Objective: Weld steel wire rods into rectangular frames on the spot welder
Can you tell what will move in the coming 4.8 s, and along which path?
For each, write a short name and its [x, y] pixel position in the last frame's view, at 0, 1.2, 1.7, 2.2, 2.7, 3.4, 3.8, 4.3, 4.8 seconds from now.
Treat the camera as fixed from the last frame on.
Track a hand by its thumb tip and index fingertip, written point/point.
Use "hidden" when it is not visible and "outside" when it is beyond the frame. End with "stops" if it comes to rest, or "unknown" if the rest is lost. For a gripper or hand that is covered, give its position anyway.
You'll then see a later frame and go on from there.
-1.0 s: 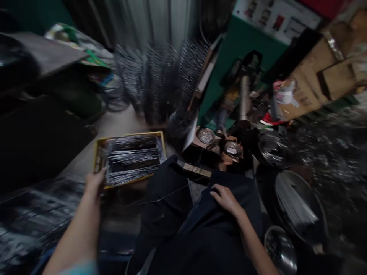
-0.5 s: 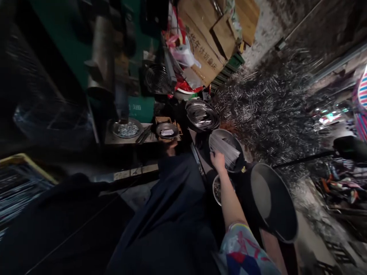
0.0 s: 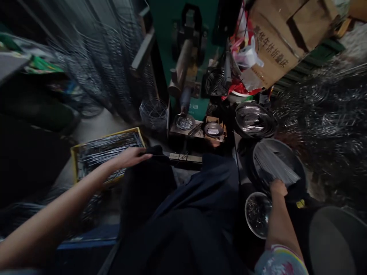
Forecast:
rectangular steel wire frame: hidden [144, 164] [149, 162] [167, 163] [166, 166] [181, 159] [176, 162] [176, 160] [175, 157]
straight steel wire rod: hidden hidden [222, 163] [203, 171] [200, 173] [182, 162] [180, 160] stops
left hand: [148, 156]/[146, 159] [149, 198]/[147, 189] [119, 201]/[116, 183] [135, 195]/[135, 177] [131, 199]/[132, 179] [140, 195]/[139, 175] [140, 200]/[139, 177] [134, 201]/[134, 178] [135, 196]/[134, 173]

